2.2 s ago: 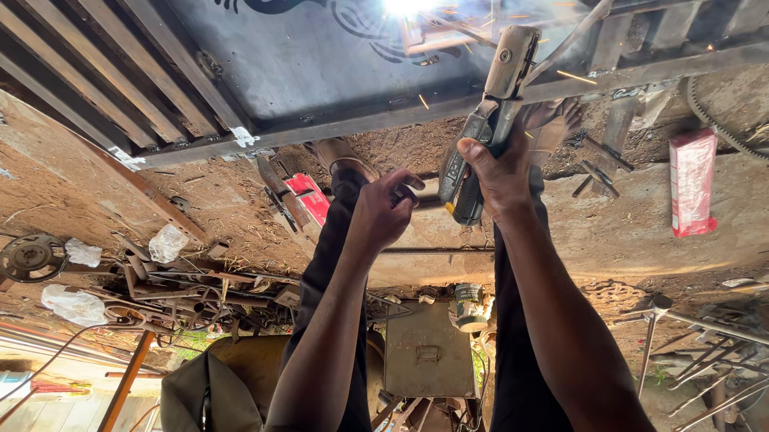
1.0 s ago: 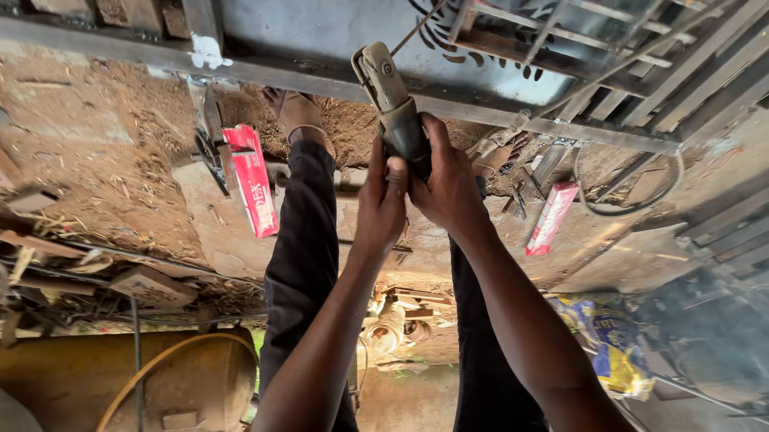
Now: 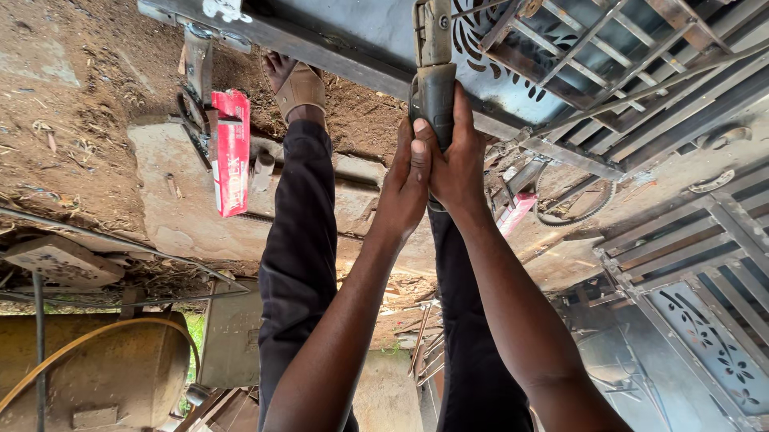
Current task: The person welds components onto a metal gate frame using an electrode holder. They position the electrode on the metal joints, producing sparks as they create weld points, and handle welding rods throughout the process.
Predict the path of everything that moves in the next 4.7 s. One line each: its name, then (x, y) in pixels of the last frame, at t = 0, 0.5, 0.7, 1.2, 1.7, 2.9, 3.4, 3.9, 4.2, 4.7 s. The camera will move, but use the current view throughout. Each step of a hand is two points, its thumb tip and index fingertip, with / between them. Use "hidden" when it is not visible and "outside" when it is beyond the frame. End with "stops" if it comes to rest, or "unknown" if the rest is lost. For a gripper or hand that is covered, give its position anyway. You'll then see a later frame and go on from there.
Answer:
welding electrode holder: (435, 79) (434, 76) (435, 76) (436, 77) (438, 76) (425, 92) (428, 89) (430, 87) stops

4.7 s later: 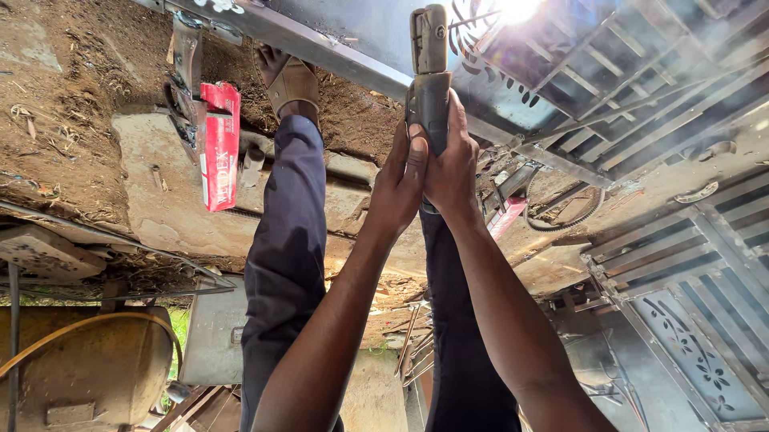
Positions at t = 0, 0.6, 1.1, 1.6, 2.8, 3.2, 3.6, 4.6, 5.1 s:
welding electrode holder: (430, 84) (436, 81) (443, 76) (442, 74) (524, 153) (507, 134) stops
left hand: (421, 138)/(405, 114) (423, 141)/(409, 118) (421, 143)/(410, 125) (422, 143)/(411, 120) (489, 195)/(490, 161) (475, 175)/(463, 147) (473, 174)/(460, 147) (484, 177)/(475, 153) (479, 177)/(469, 151)
right hand: (413, 126)/(453, 89) (418, 123)/(458, 84) (423, 117)/(461, 79) (423, 115)/(458, 76) (490, 168)/(499, 140) (483, 149)/(487, 120) (495, 151)/(490, 119) (480, 148)/(486, 119) (492, 146)/(499, 118)

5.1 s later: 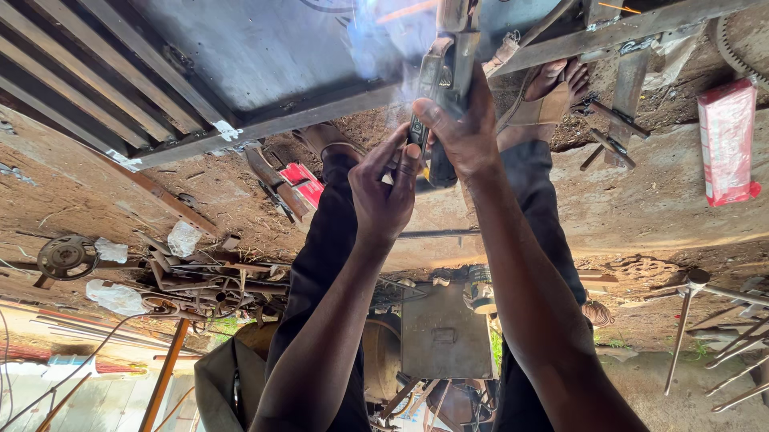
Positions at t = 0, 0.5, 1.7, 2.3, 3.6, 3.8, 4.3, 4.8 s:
welding electrode holder: (449, 66) (451, 68) (504, 95) (516, 169) (701, 167) (540, 144) (525, 49) (518, 40)
left hand: (418, 146)/(409, 119) (419, 146)/(409, 124) (447, 189)/(445, 163) (456, 223)/(459, 199) (442, 183)/(442, 159) (440, 183)/(442, 161) (439, 178)/(435, 159) (435, 180)/(433, 159)
right hand: (417, 103)/(445, 52) (417, 110)/(440, 81) (446, 163)/(515, 93) (457, 208)/(504, 160) (683, 194)/(745, 200) (549, 173)/(588, 142) (512, 82)/(544, 37) (503, 74)/(545, 27)

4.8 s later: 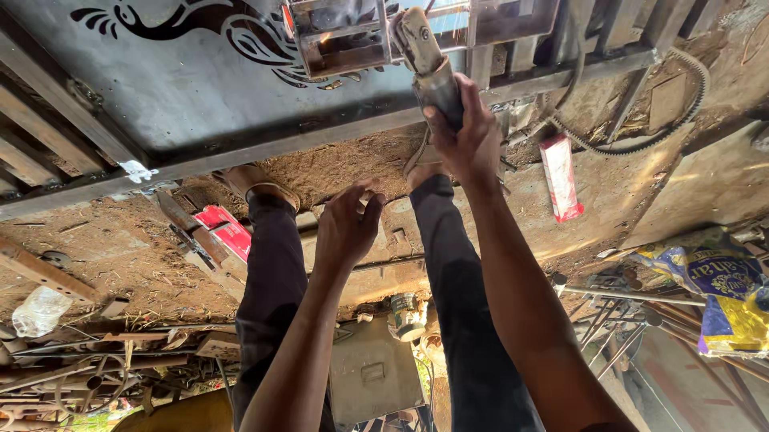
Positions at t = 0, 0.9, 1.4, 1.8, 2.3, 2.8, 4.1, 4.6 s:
welding electrode holder: (435, 82) (450, 85) (520, 56) (519, 55) (509, 73) (512, 93) (496, 80) (502, 63)
right hand: (427, 106)/(452, 73) (441, 106)/(460, 83) (505, 74)/(524, 60) (500, 81)/(519, 74) (497, 92)/(516, 80) (497, 112)/(510, 112) (483, 112)/(490, 102) (484, 92)/(495, 86)

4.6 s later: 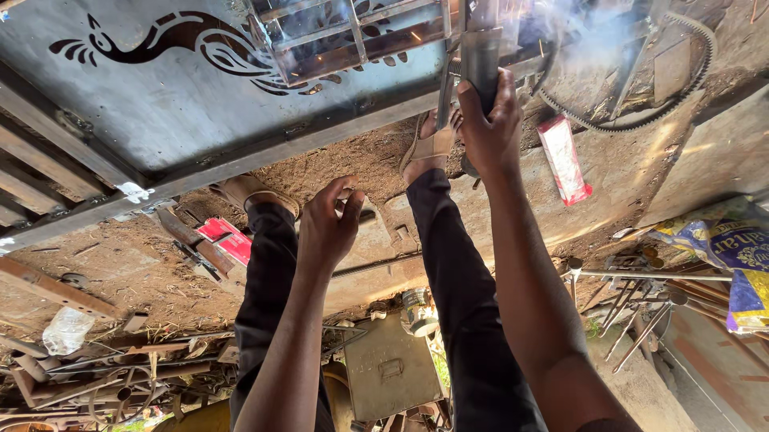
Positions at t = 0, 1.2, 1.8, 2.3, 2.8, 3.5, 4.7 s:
welding electrode holder: (478, 54) (473, 43) (475, 39) (475, 38) (469, 19) stops
right hand: (462, 85)/(474, 78) (459, 58)/(467, 61) (460, 60)/(466, 63) (461, 65)/(469, 60) (459, 26)/(462, 29) (455, 16)/(462, 22) (458, 15)/(463, 24)

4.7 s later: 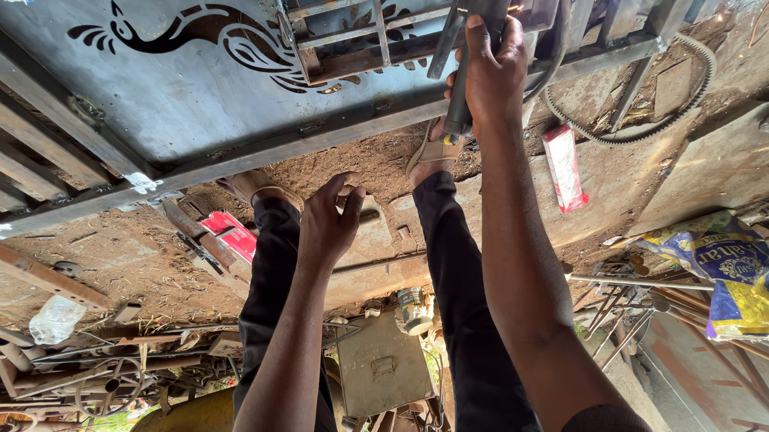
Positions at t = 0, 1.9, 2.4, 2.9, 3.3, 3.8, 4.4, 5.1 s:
welding electrode holder: (483, 19) (476, 55) (481, 27) outside outside outside outside outside
left hand: (363, 189)/(356, 176) outside unknown
right hand: (474, 17)/(477, 26) (459, 79)/(467, 73) (477, 106)/(483, 101) (468, 84)/(473, 79) (473, 24)/(477, 21) outside outside outside

